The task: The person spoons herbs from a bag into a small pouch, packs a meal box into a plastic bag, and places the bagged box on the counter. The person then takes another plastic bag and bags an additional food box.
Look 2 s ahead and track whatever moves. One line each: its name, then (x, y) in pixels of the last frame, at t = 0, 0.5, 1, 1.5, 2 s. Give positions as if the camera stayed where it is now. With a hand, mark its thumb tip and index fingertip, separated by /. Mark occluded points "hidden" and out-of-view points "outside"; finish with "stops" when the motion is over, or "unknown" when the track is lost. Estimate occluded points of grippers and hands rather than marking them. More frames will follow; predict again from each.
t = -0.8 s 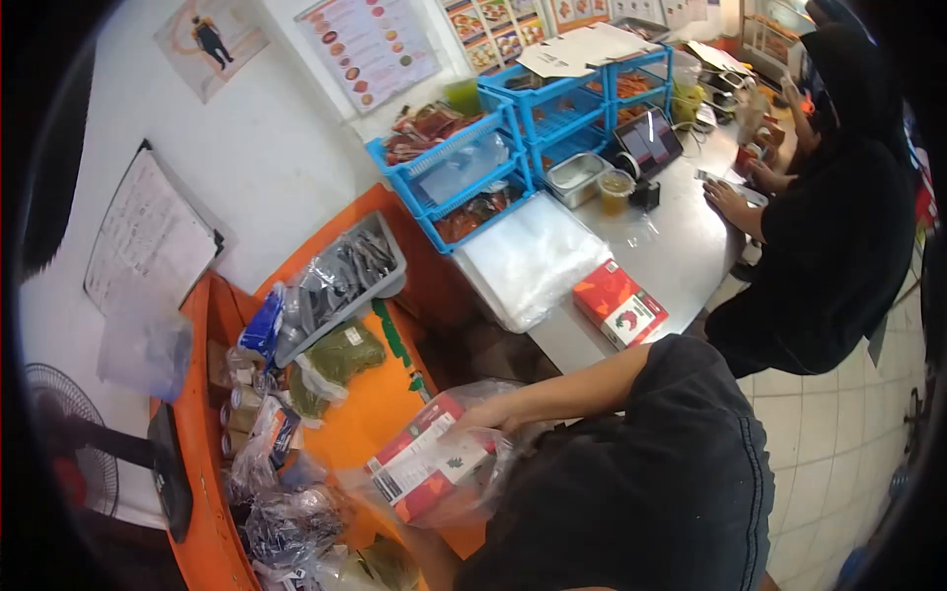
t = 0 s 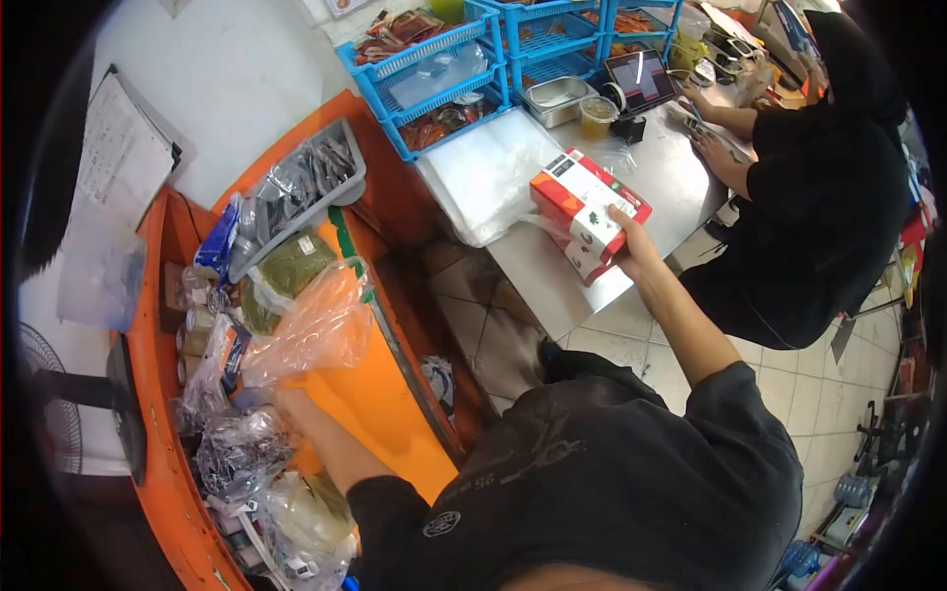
red food box with white receipt: (583, 213) (591, 207) (596, 215) (609, 246) (689, 323)
clear plastic bag: (311, 325) (436, 272) hidden hidden hidden
left hand: (256, 387)/(258, 389) (554, 213)/(529, 210) (563, 216)/(550, 194) (567, 258)/(572, 259) (657, 332)/(632, 298)
right hand: (611, 209)/(600, 211) (607, 221)/(606, 228) (637, 251)/(647, 282) (647, 247)/(629, 256) (727, 340)/(709, 329)

